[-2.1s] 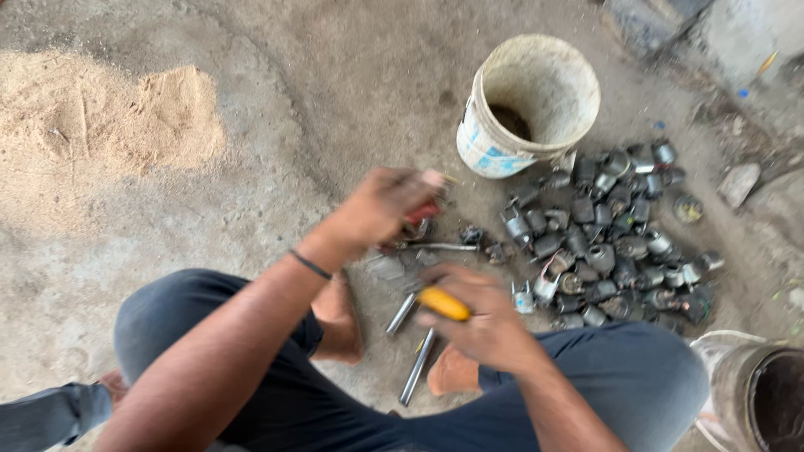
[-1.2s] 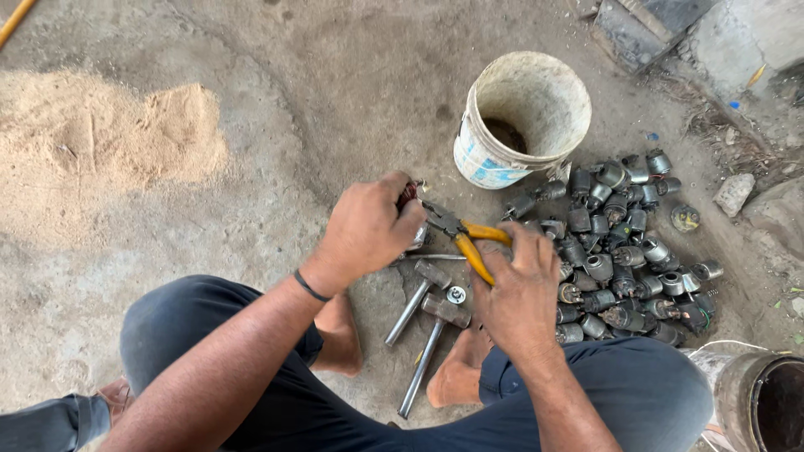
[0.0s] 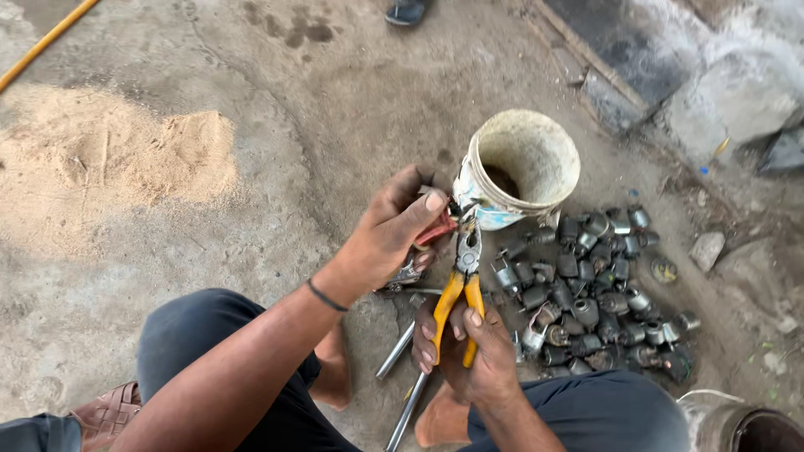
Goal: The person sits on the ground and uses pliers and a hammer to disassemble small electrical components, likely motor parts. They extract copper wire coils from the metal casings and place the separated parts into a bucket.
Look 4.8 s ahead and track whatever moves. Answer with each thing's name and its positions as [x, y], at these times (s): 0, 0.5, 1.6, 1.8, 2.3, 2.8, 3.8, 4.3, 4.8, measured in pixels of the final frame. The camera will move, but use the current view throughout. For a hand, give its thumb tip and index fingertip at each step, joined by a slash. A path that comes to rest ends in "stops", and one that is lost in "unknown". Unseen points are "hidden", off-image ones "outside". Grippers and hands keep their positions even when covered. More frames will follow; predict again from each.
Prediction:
yellow-handled pliers: [464, 279] [462, 275] [481, 266] [479, 266] [463, 301] [478, 280] [455, 305] [442, 300] [454, 289]
copper wire coil on plastic bobbin: [441, 222] [431, 221] [428, 223] [427, 227] [438, 235] [403, 224] [421, 251] [426, 235] [419, 222]
left hand: [439, 199]/[446, 197] [448, 242]/[434, 202] [430, 215]/[422, 218] [433, 219]/[422, 224] [430, 227]/[425, 238] [418, 204]/[412, 205] [434, 223]/[416, 233] [418, 192]/[436, 224] [430, 238]/[423, 217]
right hand: [476, 313]/[462, 332] [449, 300]/[441, 298] [482, 298]/[492, 278] [482, 299]/[491, 277] [463, 322]/[451, 317] [470, 303]/[467, 288] [449, 328]/[448, 323] [461, 329]/[446, 358] [466, 311]/[460, 332]

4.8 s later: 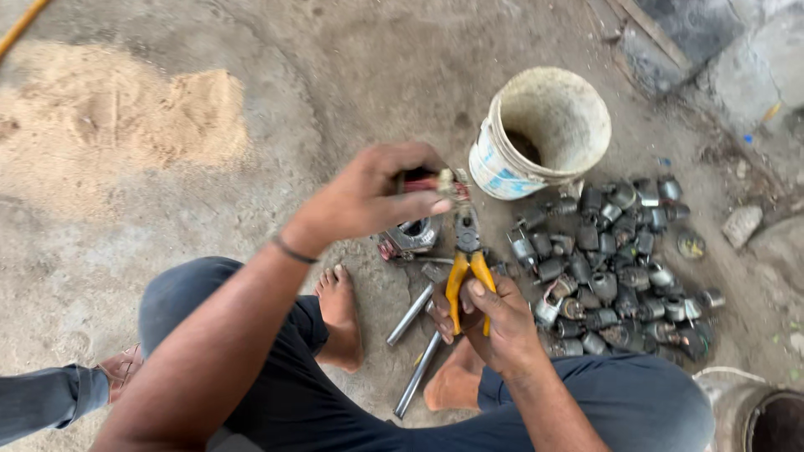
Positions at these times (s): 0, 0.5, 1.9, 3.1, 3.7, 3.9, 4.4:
yellow-handled pliers: [467, 259] [452, 267] [473, 256] [482, 250] [491, 247] [503, 243] [498, 247]
copper wire coil on plastic bobbin: [433, 186] [439, 191] [447, 175] [431, 180] [441, 174] [445, 187] [433, 186]
left hand: [445, 204]/[438, 181] [467, 202]/[442, 185] [394, 147]/[384, 145] [413, 149]/[404, 168] [417, 136]/[417, 139] [436, 187]/[440, 176] [422, 193]/[427, 175]
right hand: [479, 281]/[472, 303] [466, 299]/[457, 324] [467, 278]/[463, 291] [477, 280]/[490, 275] [487, 275]/[501, 264] [496, 269]/[511, 258] [490, 272]/[507, 262]

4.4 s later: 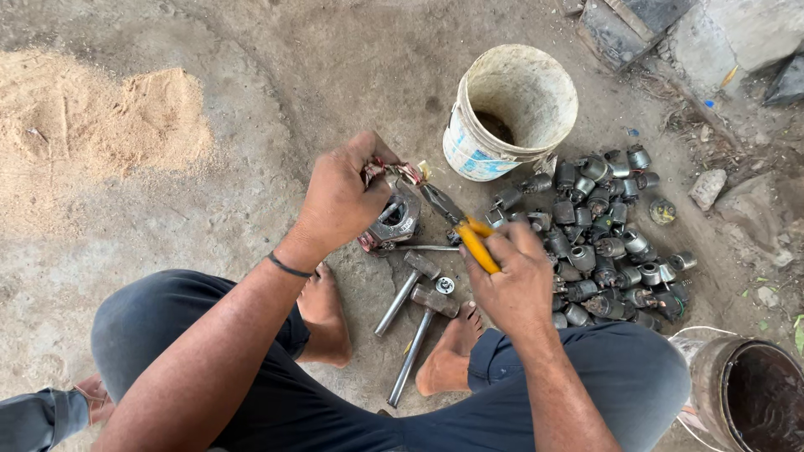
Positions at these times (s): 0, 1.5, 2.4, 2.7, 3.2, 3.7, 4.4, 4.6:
yellow-handled pliers: [466, 229] [453, 280] stops
copper wire coil on plastic bobbin: [397, 172] [457, 242] [484, 246] [478, 237] [474, 245] [484, 248] [479, 268] [481, 265]
left hand: [386, 180]/[390, 161] [447, 244]/[447, 236] [470, 266]/[459, 253] [473, 256]/[456, 247] [471, 263]/[469, 235] [482, 260]/[468, 246] [465, 273]/[471, 257] [469, 275]/[469, 253]
right hand: [463, 255]/[479, 242] [475, 240]/[471, 248] [501, 220]/[493, 232] [494, 230]/[490, 239] [489, 238]/[484, 249] [503, 225]/[496, 242] [492, 230]/[479, 241] [493, 233]/[482, 239]

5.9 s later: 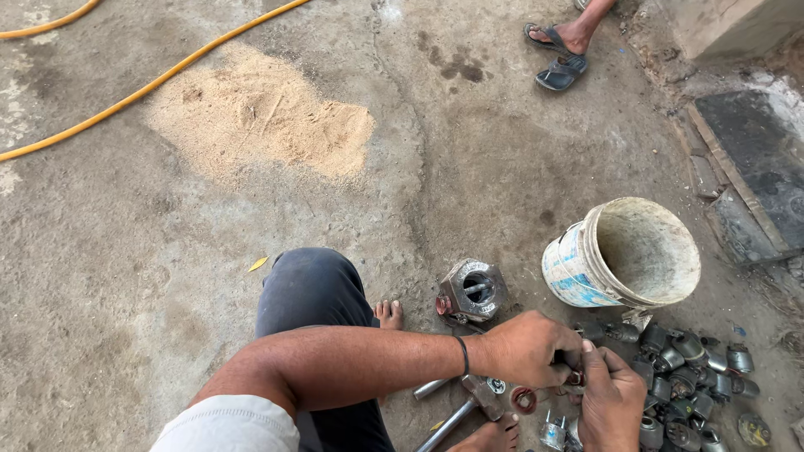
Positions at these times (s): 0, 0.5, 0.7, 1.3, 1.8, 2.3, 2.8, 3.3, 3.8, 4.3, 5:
copper wire coil on plastic bobbin: [575, 374] [574, 373] [564, 360] [572, 353] [585, 337] [577, 340] [557, 353] [551, 345] [557, 346] [548, 348] [547, 350]
left hand: [562, 375]/[571, 358] [557, 392]/[579, 365] [545, 386]/[558, 368] [555, 360]/[556, 345] [562, 333]/[587, 316] [561, 333]/[560, 330] [553, 343]/[567, 337] [549, 356]/[554, 337] [560, 357]/[566, 336] [543, 365]/[541, 348] [555, 345]/[557, 333]
right hand: [589, 347]/[578, 359] [582, 342]/[564, 348] [567, 338]/[555, 339] [597, 331]/[584, 351] [613, 344]/[600, 343] [590, 349]/[593, 346] [575, 342]/[570, 346] [564, 337]/[564, 353] [570, 345]/[565, 351] [545, 344]/[541, 353] [550, 356]/[553, 347]

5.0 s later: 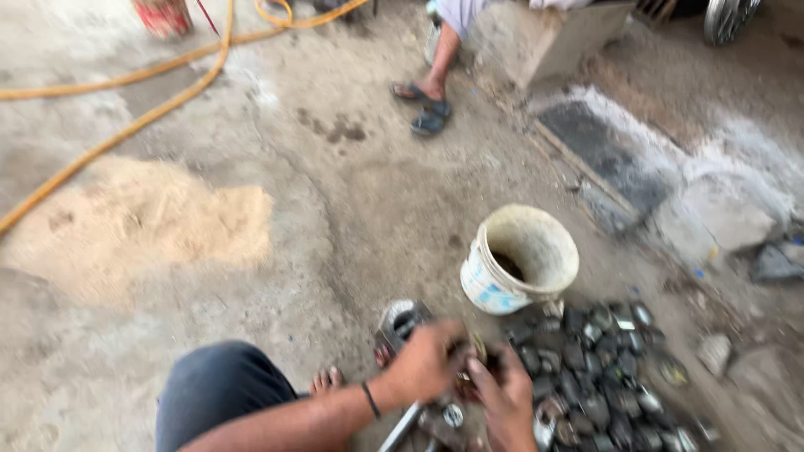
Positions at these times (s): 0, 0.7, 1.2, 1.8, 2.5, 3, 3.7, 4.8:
copper wire coil on plastic bobbin: [469, 358] [451, 321] [458, 329] [463, 338] [470, 329] [468, 331] [469, 337] [457, 337]
left hand: [470, 353]/[469, 341] [453, 323]/[450, 314] [456, 320]/[450, 323] [462, 335]/[452, 334] [451, 332]/[461, 319] [461, 335]/[473, 324] [458, 350]/[463, 335] [455, 317]/[457, 320]
right hand: [476, 360]/[477, 349] [474, 349]/[475, 342] [467, 349]/[468, 344] [468, 348]/[464, 345] [483, 346]/[475, 345] [477, 349]/[468, 337] [470, 348]/[465, 329] [455, 347]/[470, 310]

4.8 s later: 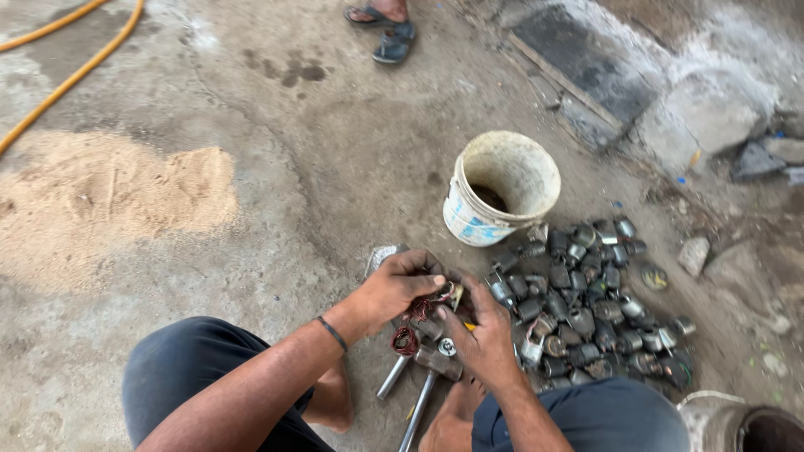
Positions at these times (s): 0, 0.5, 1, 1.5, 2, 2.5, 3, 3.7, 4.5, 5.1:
copper wire coil on plastic bobbin: [442, 298] [442, 308] [466, 305] [462, 303] [465, 299] [461, 287] [462, 304] [458, 301] [461, 296] [472, 300]
left hand: [440, 278]/[441, 281] [435, 304]/[429, 293] [455, 294]/[448, 309] [442, 299]/[445, 291] [436, 265]/[436, 255] [426, 285]/[433, 272] [456, 295]/[450, 308] [438, 305]/[438, 302] [437, 296]/[434, 285] [437, 304]/[450, 288]
right hand: [441, 308]/[455, 270] [444, 321]/[450, 299] [469, 295]/[468, 287] [461, 309]/[461, 287] [469, 303]/[464, 290] [471, 296]/[481, 289] [472, 291]/[478, 278] [456, 296]/[466, 286] [458, 291]/[460, 284] [473, 293]/[475, 284]

